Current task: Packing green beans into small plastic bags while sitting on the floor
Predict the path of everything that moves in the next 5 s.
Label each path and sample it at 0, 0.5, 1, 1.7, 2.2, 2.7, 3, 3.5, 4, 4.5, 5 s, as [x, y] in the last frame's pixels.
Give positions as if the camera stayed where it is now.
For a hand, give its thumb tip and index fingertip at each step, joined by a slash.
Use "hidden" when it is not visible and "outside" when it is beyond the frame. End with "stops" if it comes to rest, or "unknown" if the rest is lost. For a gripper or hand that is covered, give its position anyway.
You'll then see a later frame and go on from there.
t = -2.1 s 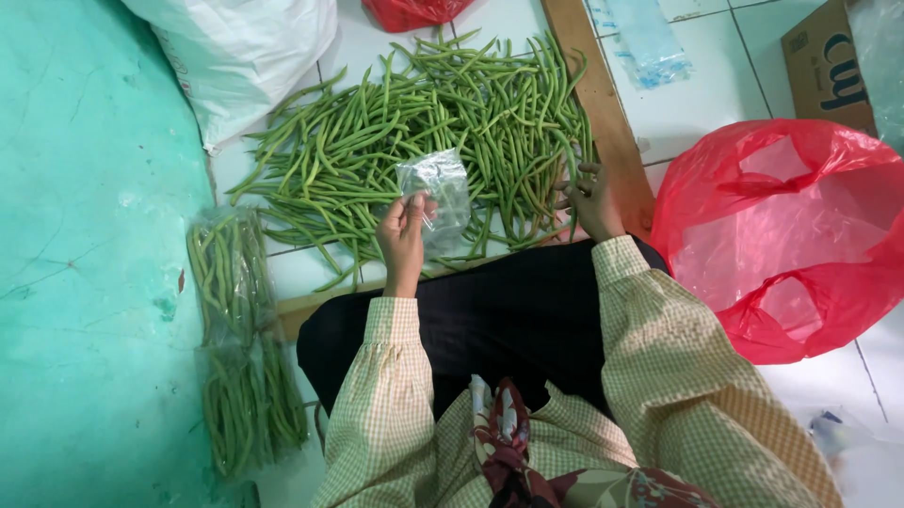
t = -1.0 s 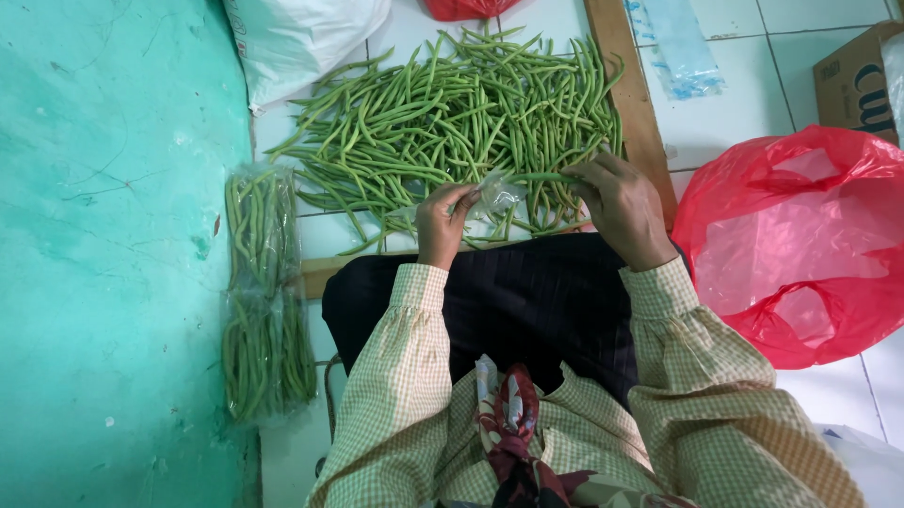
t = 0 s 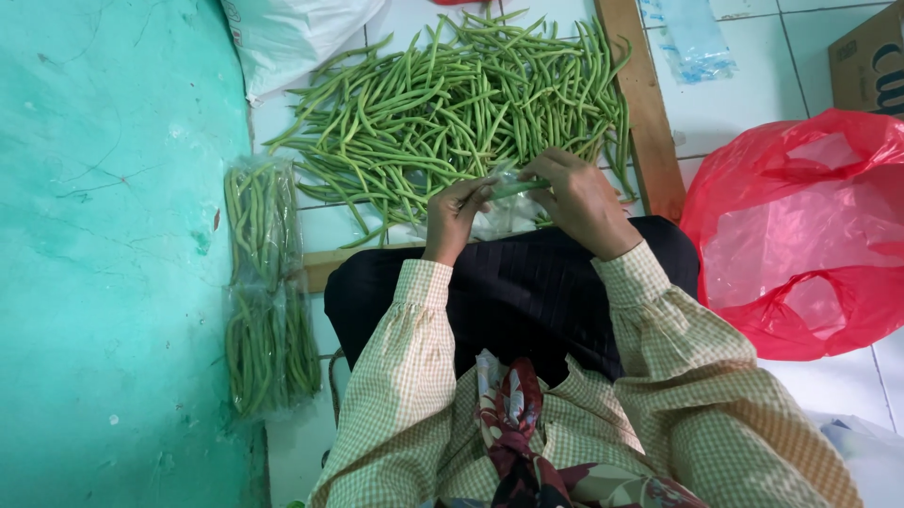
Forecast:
small clear plastic bag: [503, 202] [492, 191] [503, 187] [523, 184] [505, 188] [505, 192] [502, 166] [497, 160] [488, 163] [489, 163] [493, 172]
green bean: [518, 188] [504, 196] [515, 208] [522, 201] hidden hidden hidden hidden hidden hidden hidden
green bean: hidden hidden hidden hidden hidden hidden hidden hidden hidden [624, 140] [600, 158]
left hand: [489, 185]/[495, 175] [469, 175]/[477, 166] [509, 204]/[489, 162] [511, 203]/[503, 185] [497, 190]/[487, 176] [496, 185]/[496, 181] [491, 178]/[490, 174] [479, 169]/[482, 164] [472, 171]/[472, 164] [474, 173]/[468, 167] [478, 179]/[470, 174]
right hand: [528, 198]/[524, 179] [529, 189]/[521, 181] [520, 183]/[524, 172] [547, 176]/[550, 163] [523, 197]/[527, 170] [528, 178]/[531, 171] [589, 132]/[587, 124] [536, 193]/[532, 190] [541, 191]/[539, 193] [675, 125]/[674, 115] [653, 129]/[651, 120]

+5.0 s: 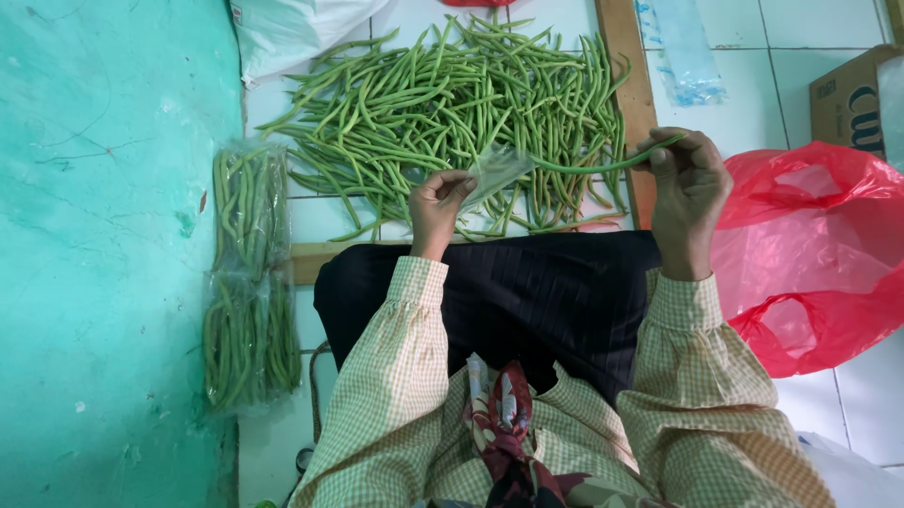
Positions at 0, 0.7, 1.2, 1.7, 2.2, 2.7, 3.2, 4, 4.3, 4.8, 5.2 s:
small clear plastic bag: [494, 175] [502, 182] [489, 185] [478, 165] [477, 163] [478, 159] [477, 159] [481, 153] [480, 153] [487, 176] [483, 176]
green bean: [605, 168] [512, 175] hidden hidden hidden hidden hidden hidden hidden hidden hidden
green bean: hidden hidden hidden hidden hidden hidden hidden hidden [572, 155] [621, 128] [493, 164]
left hand: [479, 181]/[471, 175] [483, 185]/[481, 179] [478, 180]/[474, 175] [460, 170]/[456, 165] [460, 168]/[455, 162] [458, 166]/[454, 159] [457, 168]/[452, 160] [461, 162]/[456, 156] [460, 163]/[457, 156] [472, 177]/[470, 172] [472, 178]/[468, 172]
right hand: [659, 144]/[657, 135] [528, 171]/[529, 159] [505, 179]/[507, 171] [492, 231]/[487, 227] [502, 211]/[505, 204] [621, 136]/[626, 131] [585, 189]/[591, 179] [532, 187]/[535, 175] [547, 170]/[556, 156] [595, 124]/[599, 119] [510, 154]/[511, 148]

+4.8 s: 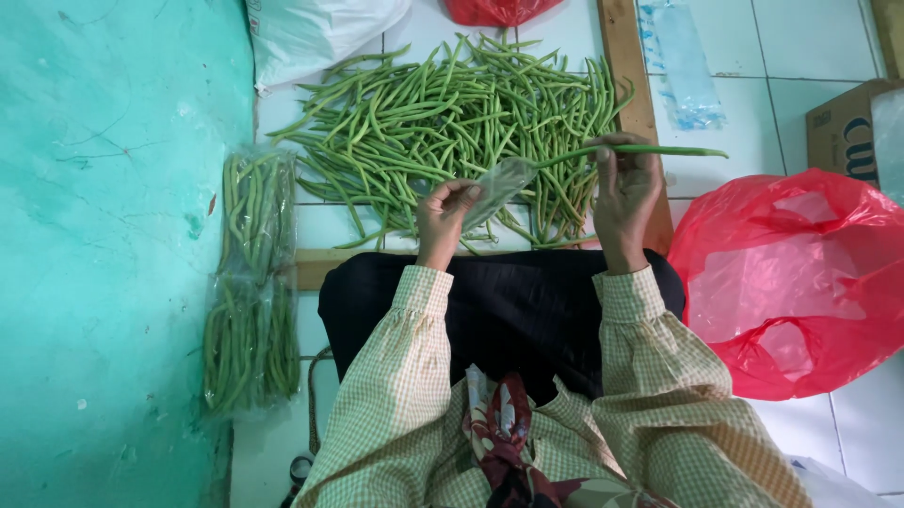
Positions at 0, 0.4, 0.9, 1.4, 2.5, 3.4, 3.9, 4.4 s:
small clear plastic bag: [496, 189] [492, 189] [489, 182] [487, 172] [499, 181] [495, 195] [498, 199] [505, 193]
green bean: [629, 148] [503, 177] hidden hidden hidden hidden hidden hidden
green bean: hidden hidden hidden hidden [651, 152] [503, 188] hidden hidden
right hand: [604, 143]/[608, 139] [520, 169]/[521, 163] [564, 150]/[566, 144] [564, 196]/[565, 186] [641, 152]/[636, 145] [526, 169]/[540, 142] [516, 174]/[516, 168] [556, 152]/[559, 150]

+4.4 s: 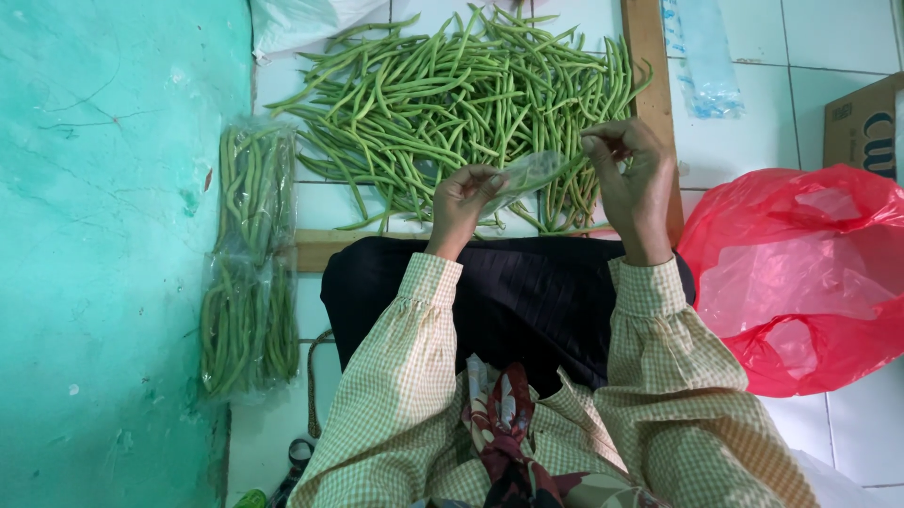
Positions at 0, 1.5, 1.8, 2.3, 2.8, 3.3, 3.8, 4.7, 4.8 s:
small clear plastic bag: [521, 178] [514, 155] [513, 156] [499, 163] [498, 159] [511, 168] [519, 173] [509, 193] [508, 192]
green bean: hidden hidden hidden hidden [601, 178] [661, 171] [629, 164] hidden hidden
left hand: [503, 177]/[503, 171] [491, 157]/[488, 153] [488, 157]/[485, 152] [478, 164]/[476, 159] [477, 158]/[474, 153] [489, 173]/[486, 165] [500, 175]/[498, 170] stops
right hand: [583, 137]/[586, 134] [540, 201]/[552, 192] [536, 198]/[542, 196] [538, 215]/[546, 216] [638, 181]/[638, 175] [755, 172]/[734, 175] [721, 170]/[697, 165] [525, 189]/[527, 181] [525, 185]/[527, 178]

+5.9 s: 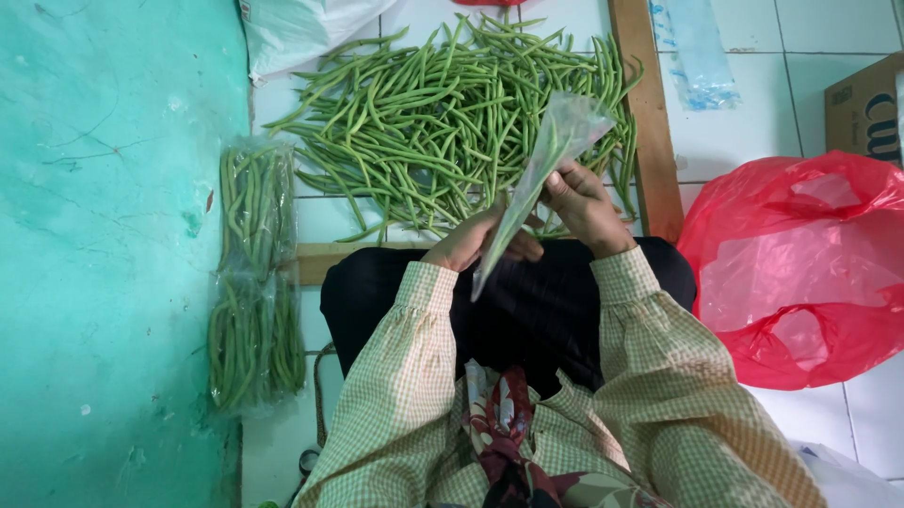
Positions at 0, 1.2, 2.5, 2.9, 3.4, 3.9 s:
small clear plastic bag: [544, 169] [438, 131] [522, 147] [536, 167] [542, 174] [534, 173]
green bean: hidden hidden [705, 119] [644, 146] [552, 177] hidden
left hand: [504, 196]/[542, 226] [457, 167]/[447, 153] [502, 194]/[496, 178] [503, 208]/[502, 187] stops
right hand: [552, 177]/[537, 175] [521, 214]/[526, 200] [806, 131]/[782, 121] [728, 116]/[696, 114] [591, 162]/[601, 151] [594, 149]/[590, 142]

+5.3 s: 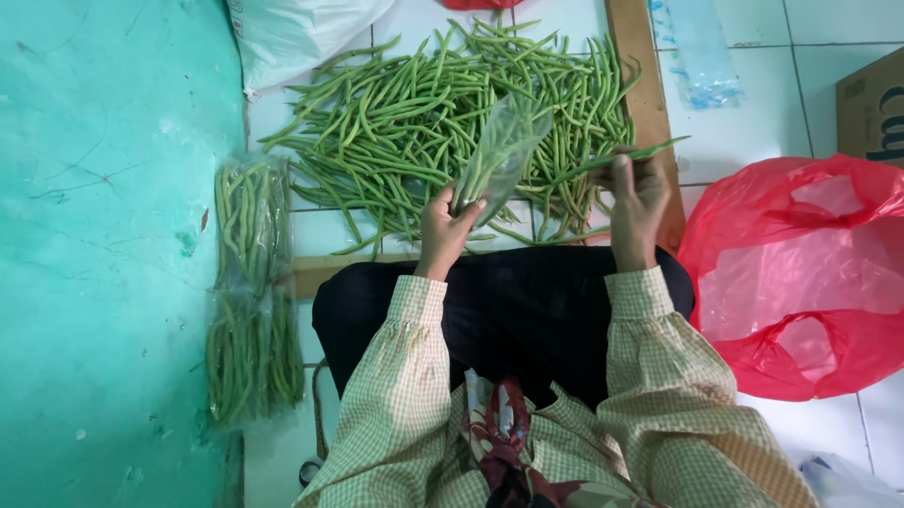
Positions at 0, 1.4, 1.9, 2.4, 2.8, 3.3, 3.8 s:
small clear plastic bag: [500, 157] [512, 182] [518, 178] [449, 153] [459, 150] [457, 150] [480, 168]
green bean: [619, 158] [524, 185] hidden hidden hidden hidden hidden
left hand: [484, 201]/[474, 186] [494, 219]/[486, 196] [493, 218]/[484, 196] [458, 197]/[447, 185] [463, 192]/[451, 180] [465, 191]/[454, 180] [481, 207]/[471, 195]
right hand: [622, 155]/[617, 150] [569, 147]/[573, 143] [569, 166]/[577, 123] [579, 162]/[582, 151] [569, 209]/[578, 204] [573, 201]/[575, 202] [640, 183]/[644, 178]

